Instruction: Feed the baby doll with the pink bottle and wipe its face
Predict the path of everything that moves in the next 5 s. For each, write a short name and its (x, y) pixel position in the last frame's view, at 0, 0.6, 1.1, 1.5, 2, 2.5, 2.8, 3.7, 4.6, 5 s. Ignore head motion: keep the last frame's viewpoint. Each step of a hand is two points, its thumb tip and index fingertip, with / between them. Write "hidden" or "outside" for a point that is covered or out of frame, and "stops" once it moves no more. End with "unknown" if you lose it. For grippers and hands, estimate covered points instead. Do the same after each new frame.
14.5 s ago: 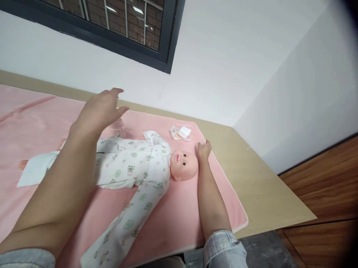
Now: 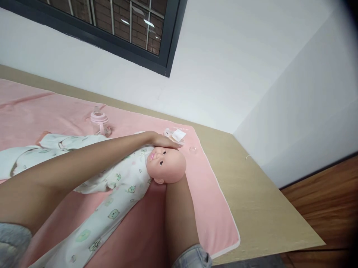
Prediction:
folded white tissue: (178, 135) (178, 135) (178, 135) (174, 131) (159, 136) (147, 142) (146, 142) (146, 141) (146, 143) (148, 143)
left hand: (182, 147)/(179, 151) (185, 155)/(187, 151) (182, 138)/(178, 148) (173, 136)/(173, 126) (163, 136)/(166, 123) (152, 140)/(159, 127) (150, 140)/(156, 127) (153, 144)/(157, 140) (150, 149)/(153, 149) (153, 139)/(152, 142)

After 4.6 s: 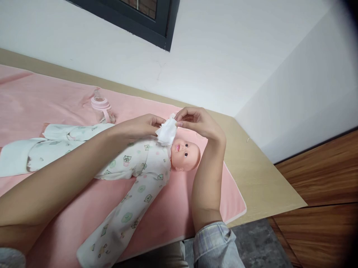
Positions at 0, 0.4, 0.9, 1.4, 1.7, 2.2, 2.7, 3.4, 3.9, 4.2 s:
folded white tissue: (167, 131) (167, 131) (165, 133) (170, 144) (171, 146) (171, 146) (172, 141) (174, 139) (175, 141) (176, 142)
left hand: (171, 137)/(172, 136) (172, 126)/(170, 130) (171, 132)/(172, 131) (175, 146)/(175, 146) (174, 149)/(175, 150) (172, 147)/(175, 148) (174, 142)/(174, 143) (174, 140)/(178, 141) (177, 142)/(179, 142) (179, 144)/(181, 143)
right hand: (177, 125)/(178, 125) (176, 130)/(177, 129) (177, 123)/(176, 123) (186, 127)/(181, 127) (183, 132)/(180, 132) stops

